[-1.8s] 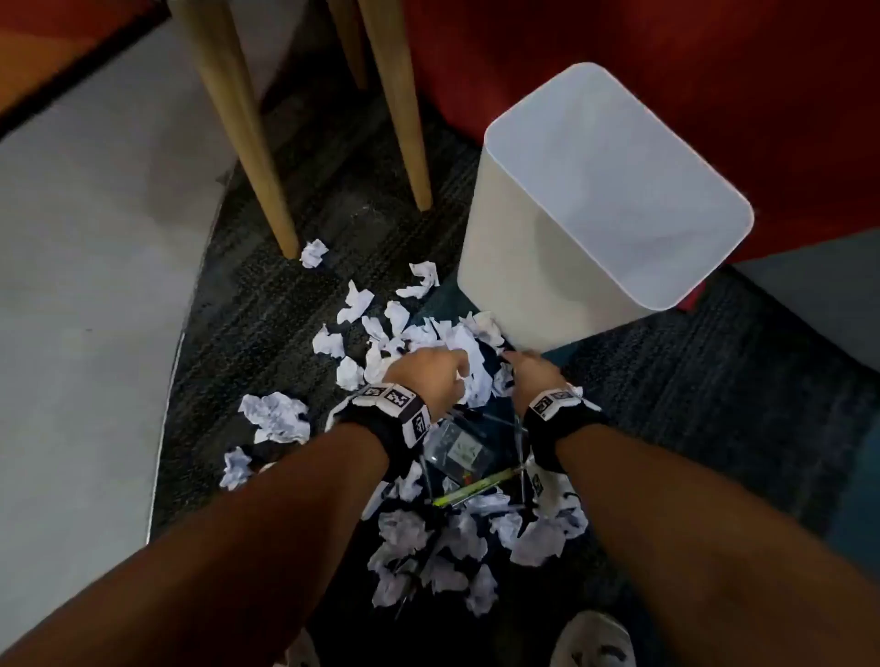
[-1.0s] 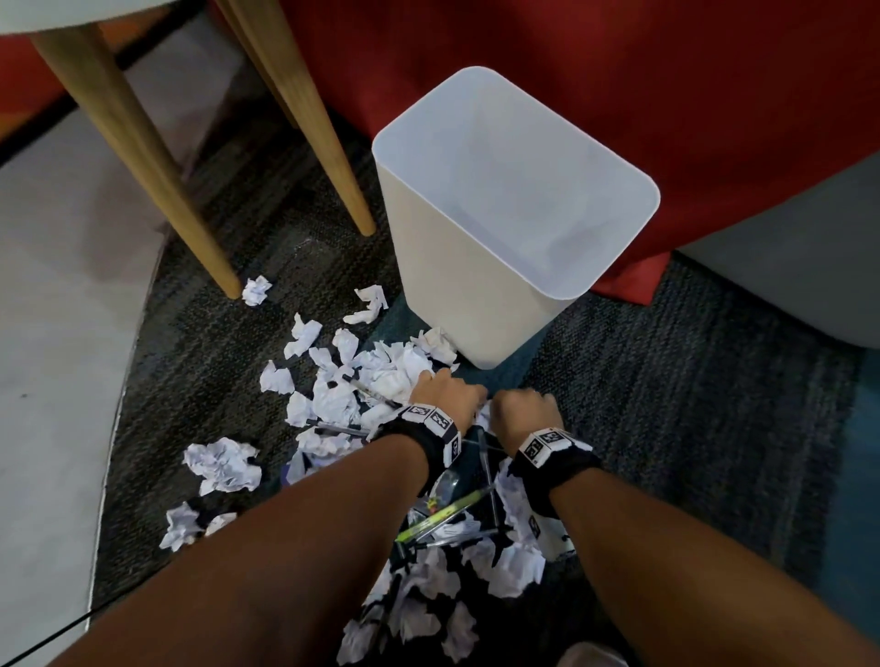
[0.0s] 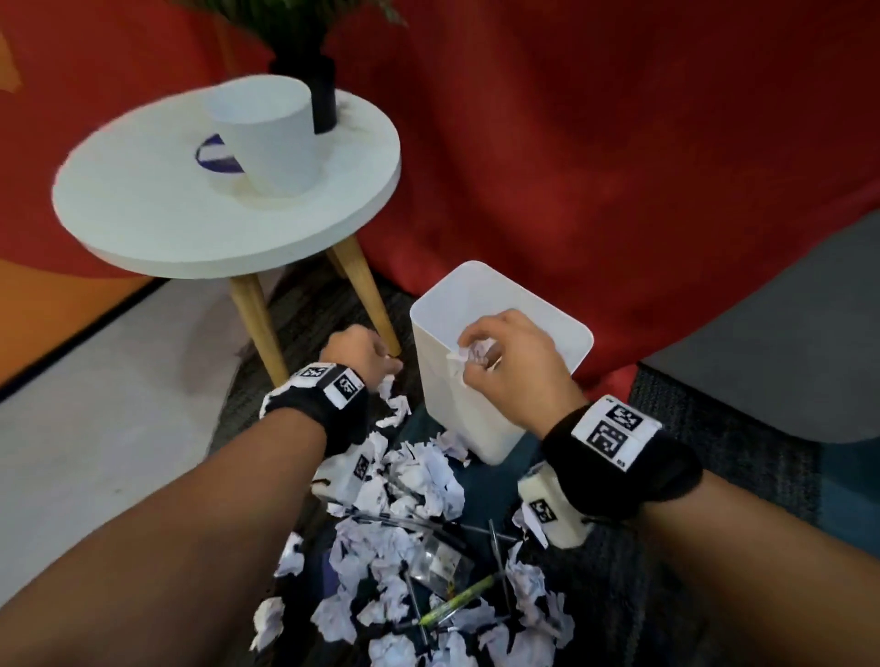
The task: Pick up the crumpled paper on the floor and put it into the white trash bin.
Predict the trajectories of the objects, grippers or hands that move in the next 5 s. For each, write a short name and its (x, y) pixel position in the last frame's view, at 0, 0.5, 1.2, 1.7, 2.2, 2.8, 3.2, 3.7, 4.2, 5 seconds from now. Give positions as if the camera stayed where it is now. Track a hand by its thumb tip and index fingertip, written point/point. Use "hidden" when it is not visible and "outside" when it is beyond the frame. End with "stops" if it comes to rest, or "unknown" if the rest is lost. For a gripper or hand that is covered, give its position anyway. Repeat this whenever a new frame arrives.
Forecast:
crumpled white paper: (434, 396) (454, 294) hidden hidden hidden hidden hidden hidden hidden hidden
crumpled white paper: hidden hidden hidden (447, 496) (461, 486) (448, 450) (431, 403) (509, 331) hidden hidden
crumpled white paper: hidden hidden hidden hidden hidden hidden (407, 399) (423, 312) (477, 305) hidden
left hand: (404, 363)/(389, 357) (460, 304)/(459, 290) (452, 339)/(440, 358) (425, 474)/(422, 477) (432, 512)/(447, 480) (429, 464)/(433, 457) (408, 399)/(419, 391) (430, 320)/(437, 300) (488, 313)/(482, 293) (422, 389)/(411, 392)
right hand: (467, 368)/(457, 348) (496, 344)/(495, 349) (445, 454)/(455, 458) (448, 499)/(457, 481) (462, 495)/(468, 474) (456, 451)/(452, 439) (428, 417)/(424, 375) (493, 331)/(511, 317) (508, 320)/(517, 320) (447, 455)/(454, 450)

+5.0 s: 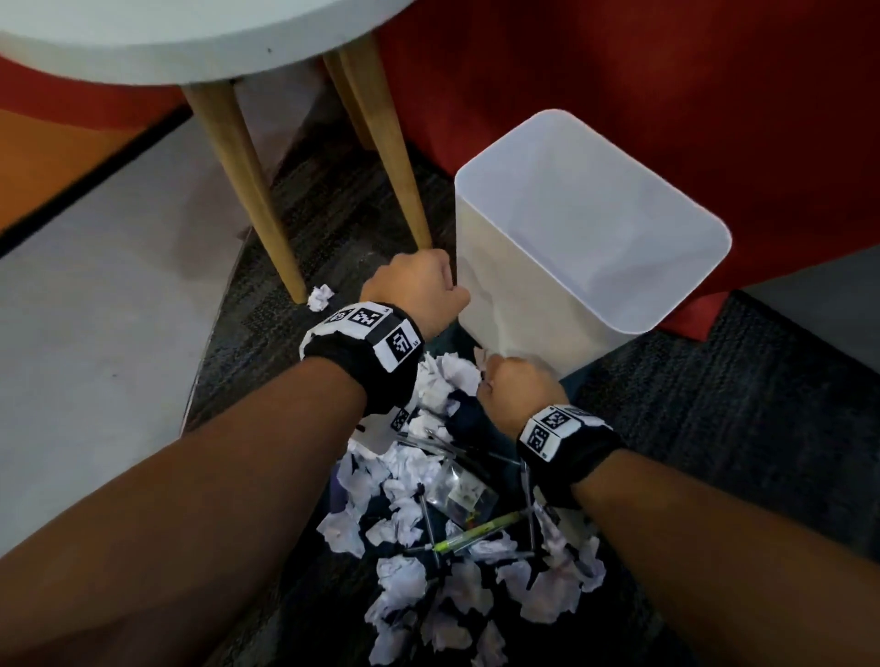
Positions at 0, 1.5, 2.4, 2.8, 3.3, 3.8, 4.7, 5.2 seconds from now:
crumpled white paper: (481, 360) (507, 386) (475, 272) (594, 211) hidden hidden hidden hidden
crumpled white paper: hidden hidden (427, 243) (478, 116) (573, 209) hidden hidden hidden
crumpled white paper: hidden (467, 401) (467, 401) (467, 401) (467, 401) (467, 401) (456, 396) (475, 371)
left hand: (461, 293)/(446, 295) (458, 392)/(472, 375) (432, 253)/(421, 246) (490, 124)/(468, 120) (584, 211)/(566, 175) (453, 260)/(451, 267) (444, 405)/(444, 383) (430, 356)/(425, 332)
right hand: (483, 378)/(491, 372) (505, 409)/(513, 376) (484, 296)/(484, 286) (601, 234)/(608, 225) (612, 233)/(609, 211) (475, 365)/(473, 361) (473, 410)/(470, 392) (495, 389)/(496, 386)

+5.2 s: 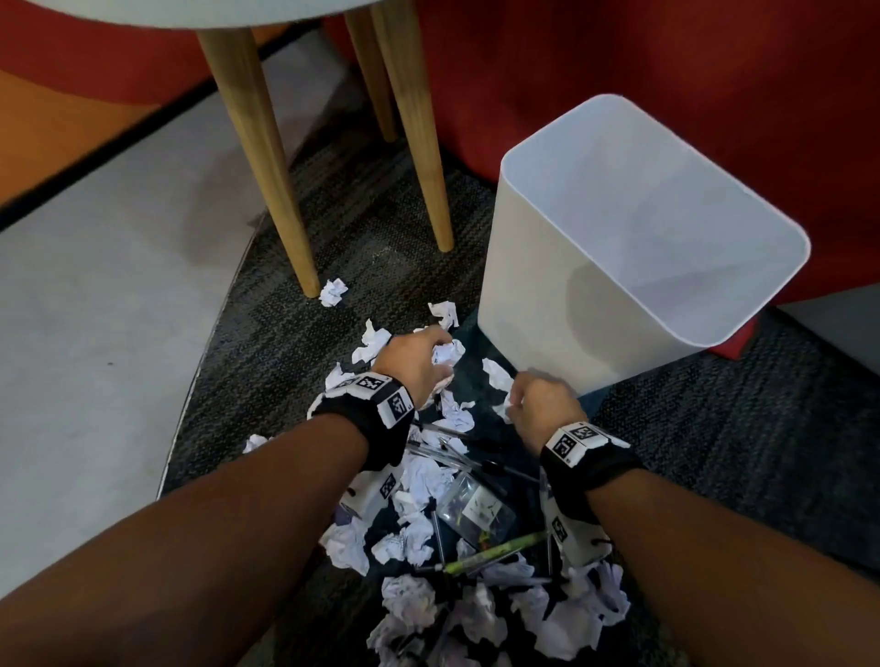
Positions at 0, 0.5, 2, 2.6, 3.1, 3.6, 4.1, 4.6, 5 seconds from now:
crumpled white paper: (499, 381) (479, 328) hidden hidden hidden hidden hidden hidden hidden
crumpled white paper: (447, 353) (456, 74) hidden hidden hidden hidden hidden hidden hidden
crumpled white paper: (455, 413) (455, 413) (455, 413) (455, 413) (455, 413) (455, 413) (447, 412) (466, 374) (457, 317)
left hand: (451, 361)/(447, 336) (478, 80)/(468, 56) (632, 205)/(623, 188) (488, 313)/(490, 312) (428, 436)/(415, 440) (400, 465)/(413, 446) (392, 461)/(387, 431) (409, 421)/(405, 417) (418, 336)/(429, 323)
right hand: (517, 400)/(519, 398) (497, 346)/(493, 328) (661, 234)/(664, 229) (502, 326)/(516, 327) (484, 438)/(493, 441) (472, 440)/(480, 428) (460, 437)/(452, 398) (471, 394)/(466, 370) (472, 329)/(457, 306)

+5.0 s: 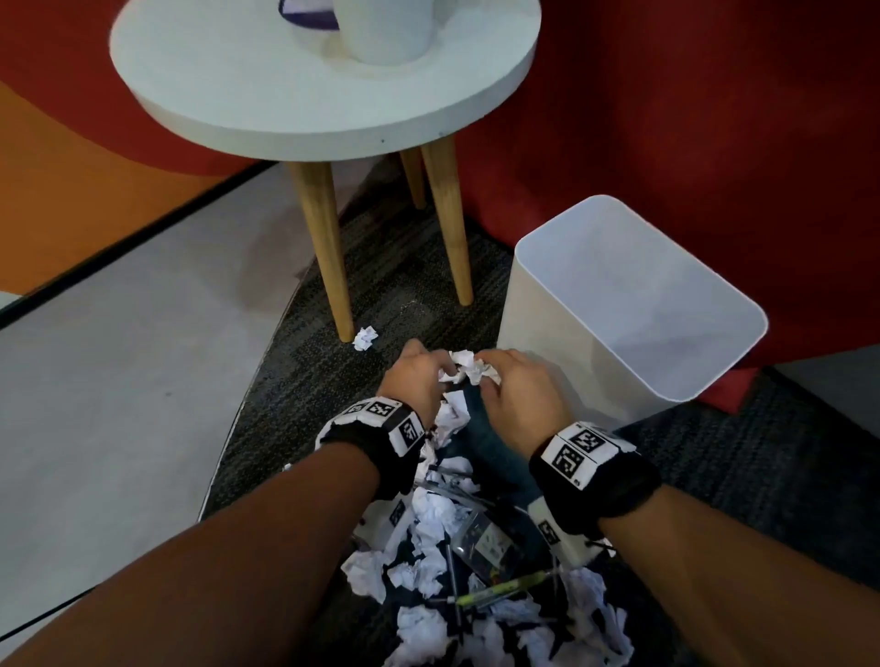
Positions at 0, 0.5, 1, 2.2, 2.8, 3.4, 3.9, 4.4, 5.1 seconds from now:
crumpled white paper: (476, 367) (618, 274) hidden hidden hidden hidden hidden hidden hidden
crumpled white paper: (448, 374) (484, 269) (571, 243) hidden hidden hidden hidden hidden hidden
crumpled white paper: (600, 508) (600, 508) (600, 508) (600, 508) hidden hidden (553, 496) (518, 460) (507, 399)
left hand: (441, 381)/(451, 370) (483, 270)/(500, 246) (586, 258)/(595, 230) (519, 359)/(497, 364) (468, 473)/(465, 467) (447, 499)/(459, 483) (443, 516)/(455, 497) (454, 521)/(466, 494) (491, 415)/(483, 391)
right hand: (488, 377)/(476, 357) (602, 287)/(616, 243) (638, 320)/(650, 304) (555, 450)/(552, 455) (572, 517)/(577, 481) (587, 523)/(589, 513) (563, 491)/(559, 492) (526, 467)/(524, 461) (508, 411)/(505, 394)

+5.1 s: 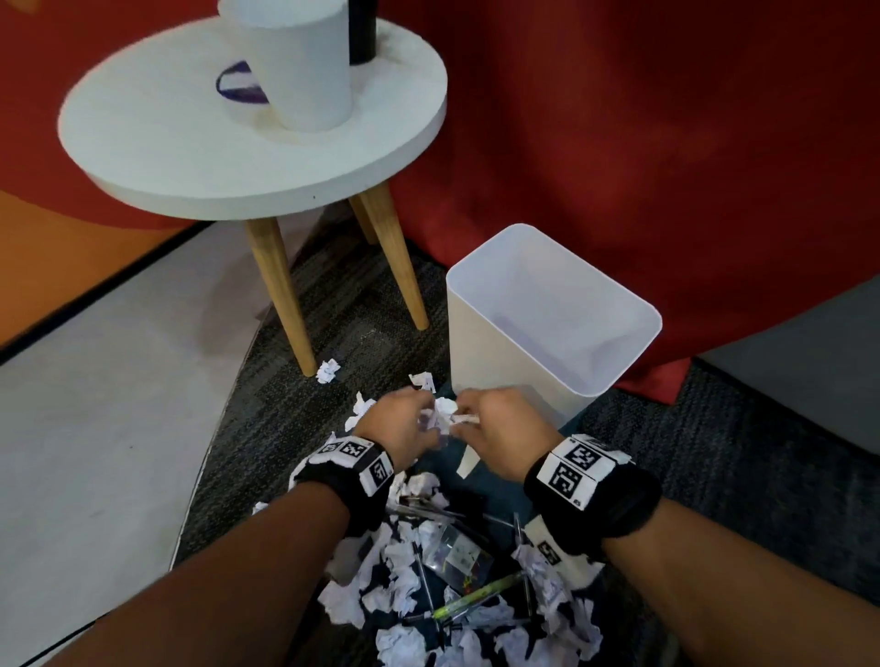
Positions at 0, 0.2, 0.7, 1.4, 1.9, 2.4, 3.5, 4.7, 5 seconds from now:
crumpled white paper: (450, 411) (467, 354) (544, 334) hidden hidden hidden hidden hidden hidden
crumpled white paper: (429, 419) (423, 366) (453, 258) hidden hidden hidden hidden hidden hidden
crumpled white paper: hidden hidden hidden hidden hidden (415, 486) (428, 467) (542, 278) (553, 318)
crumpled white paper: hidden hidden hidden hidden hidden hidden (383, 501) (469, 241) (516, 259)
left hand: (444, 429)/(436, 407) (435, 368)/(431, 346) (459, 258)/(451, 240) (525, 316)/(515, 281) (408, 391)/(397, 401) (384, 537)/(371, 517) (380, 514)/(369, 504) (461, 253)/(466, 235) (502, 273)/(513, 248)
right hand: (453, 422)/(451, 408) (465, 366)/(462, 336) (558, 340)/(547, 329) (558, 330)/(553, 321) (395, 440)/(427, 442) (424, 484)/(430, 482) (438, 473)/(433, 473) (530, 279)/(548, 272) (541, 325)/(552, 317)

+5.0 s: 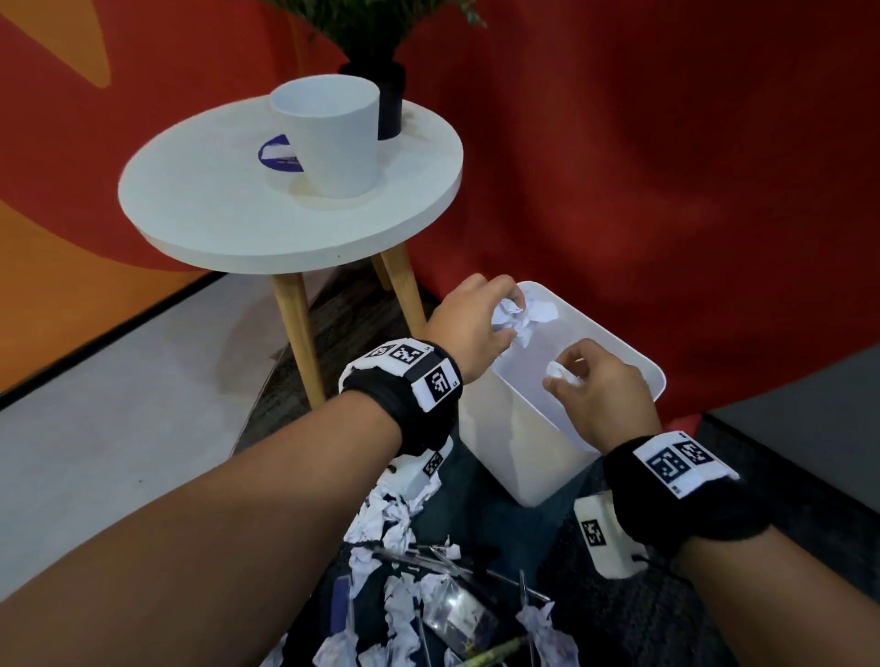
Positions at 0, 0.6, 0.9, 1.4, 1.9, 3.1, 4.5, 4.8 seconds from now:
crumpled white paper: hidden hidden hidden (392, 536) (390, 535) (407, 476) hidden hidden
crumpled white paper: hidden hidden hidden hidden hidden (388, 445) (531, 336) hidden
left hand: (510, 329)/(521, 306) (519, 375)/(543, 300) (470, 356)/(476, 319) (362, 480)/(372, 475) (375, 520)/(386, 498) (390, 457)/(382, 436) (534, 339)/(533, 315) (534, 356)/(544, 306)
right hand: (548, 378)/(559, 371) (545, 384)/(560, 341) (482, 387)/(485, 379) (415, 515)/(414, 514) (414, 530)/(402, 525) (402, 483)/(413, 468) (557, 370)/(568, 354) (562, 377)/(565, 362)

